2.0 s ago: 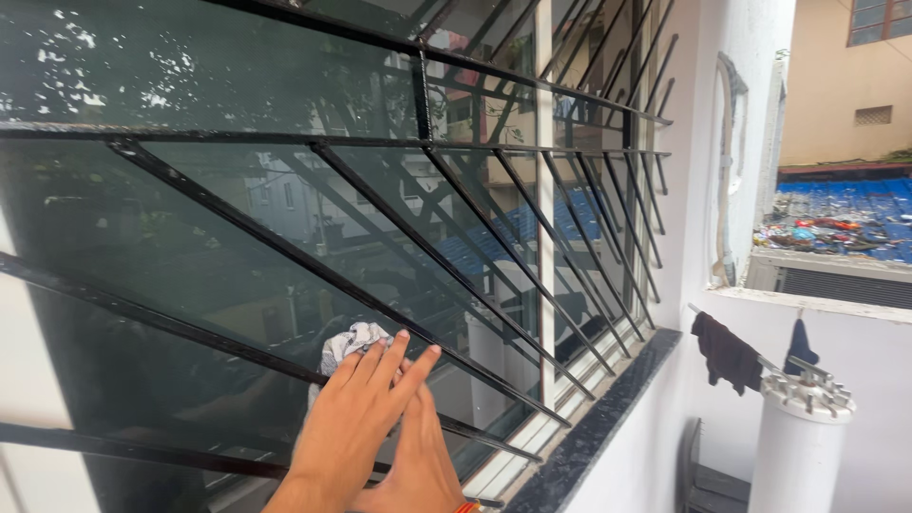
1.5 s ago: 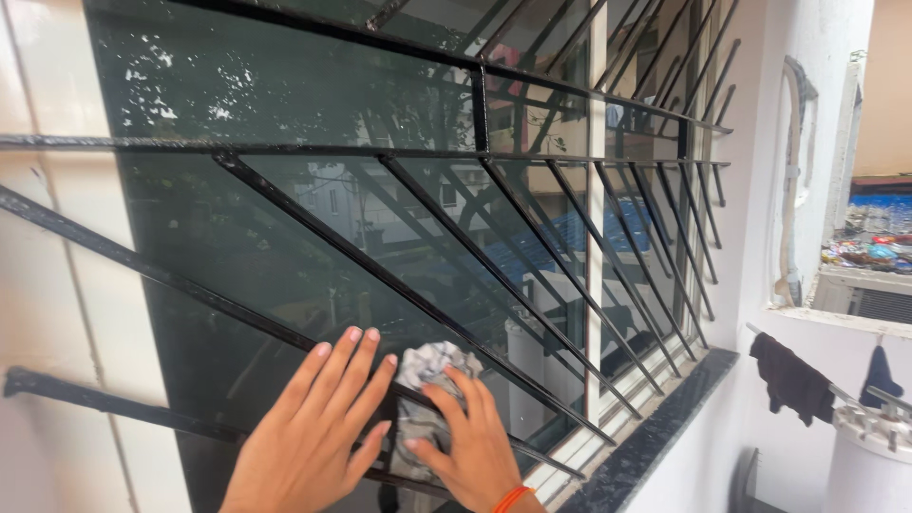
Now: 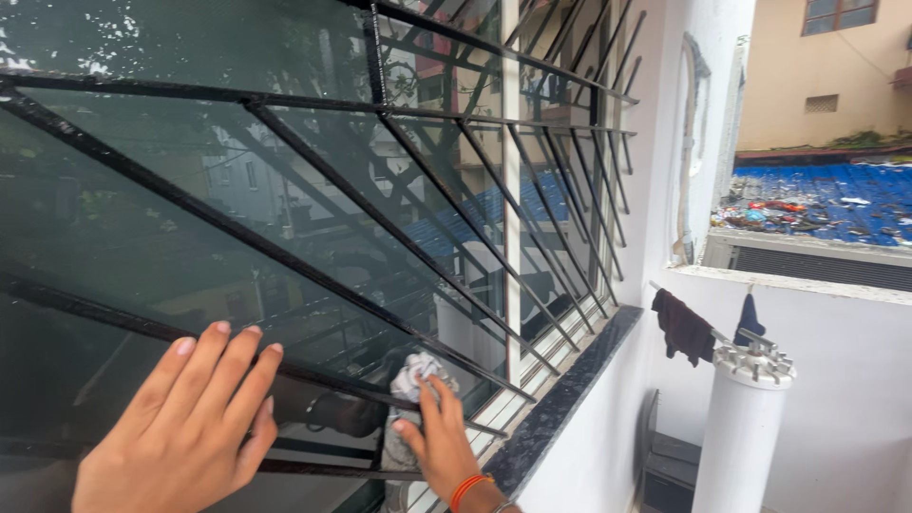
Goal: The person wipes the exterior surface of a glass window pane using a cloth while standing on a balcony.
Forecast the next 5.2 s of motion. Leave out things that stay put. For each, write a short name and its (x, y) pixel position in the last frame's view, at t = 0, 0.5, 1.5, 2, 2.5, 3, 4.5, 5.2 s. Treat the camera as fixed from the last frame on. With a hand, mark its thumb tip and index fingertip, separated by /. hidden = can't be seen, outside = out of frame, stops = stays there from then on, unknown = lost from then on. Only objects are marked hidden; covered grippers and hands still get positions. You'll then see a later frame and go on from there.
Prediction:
white and grey checked cloth: (413, 406) (309, 363) (323, 361) (424, 404) (359, 387) (357, 395) (384, 398) (402, 408)
left hand: (261, 405)/(256, 344) (257, 421)/(255, 352) (254, 416)/(259, 364) (257, 419)/(256, 367) (256, 428)/(259, 362) (261, 424)/(252, 351) (210, 339)/(165, 281) (208, 338)/(169, 287)
right hand: (398, 421)/(419, 380) (291, 404)/(295, 344) (323, 370)/(321, 345) (424, 392)/(431, 377) (355, 372)/(365, 352) (357, 372)/(357, 352) (382, 377)/(395, 359) (400, 389)/(410, 373)

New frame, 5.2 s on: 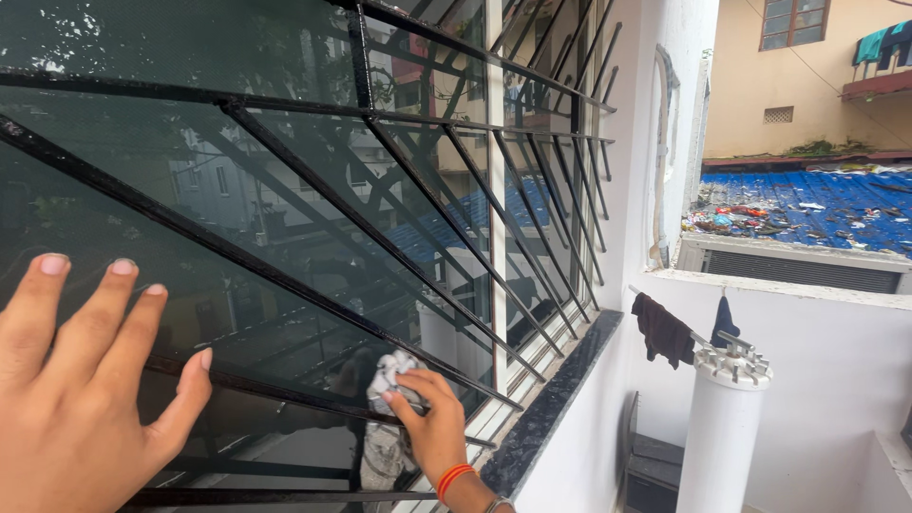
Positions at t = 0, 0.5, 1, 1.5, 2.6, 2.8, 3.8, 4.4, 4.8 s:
white and grey checked cloth: (388, 416) (346, 397) (374, 414) (329, 397) (369, 417) (375, 414) (352, 410) (332, 402) (367, 422)
left hand: (188, 349)/(146, 296) (187, 360)/(157, 339) (192, 361)/(157, 343) (189, 363)/(155, 345) (193, 356)/(157, 345) (188, 360)/(151, 343) (216, 386)/(142, 347) (207, 386)/(140, 346) (206, 386)/(153, 357)
right hand: (386, 397)/(396, 381) (346, 379)/(353, 359) (371, 391)/(380, 374) (329, 379)/(336, 359) (368, 392)/(377, 378) (372, 388)/(382, 375) (348, 385)/(356, 369) (338, 370)/(350, 354) (368, 391)/(378, 374)

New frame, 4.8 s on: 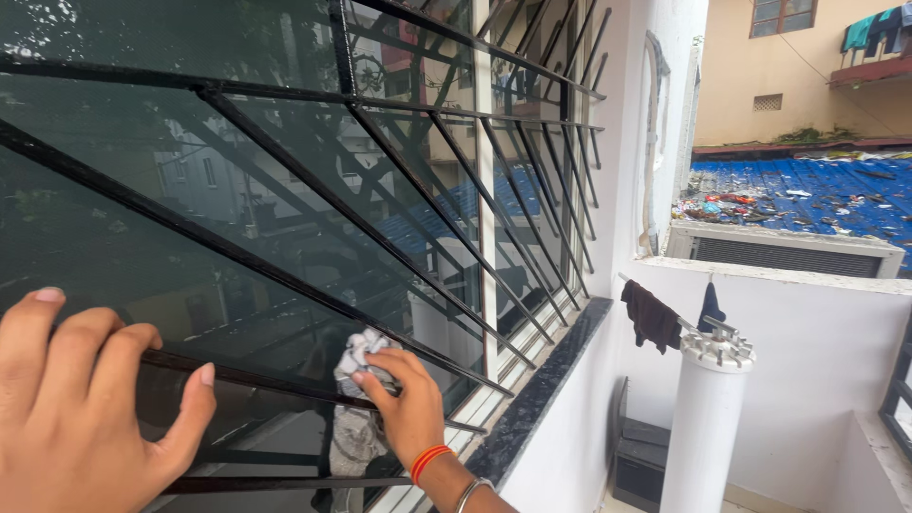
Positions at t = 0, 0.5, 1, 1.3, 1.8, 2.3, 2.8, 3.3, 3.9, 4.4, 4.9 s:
white and grey checked cloth: (356, 405) (376, 406) (218, 333) (331, 383) (363, 397) (215, 344) (408, 406) (323, 389) (318, 389) (384, 408) (226, 344)
left hand: (190, 370)/(134, 341) (187, 368)/(144, 339) (176, 377)/(142, 359) (178, 369)/(141, 361) (173, 366)/(132, 351) (169, 359)/(130, 331) (168, 372)/(103, 335) (160, 368)/(93, 340) (158, 369)/(91, 339) (153, 372)/(86, 343) (161, 368)/(89, 339)
right hand: (356, 375)/(366, 358) (382, 380)/(396, 359) (218, 333)/(223, 301) (333, 361)/(339, 339) (363, 372)/(373, 353) (208, 345)/(210, 309) (410, 384)/(420, 369) (318, 370)/(331, 337) (321, 365)/(331, 337) (381, 382)/(391, 362) (228, 347)/(226, 312)

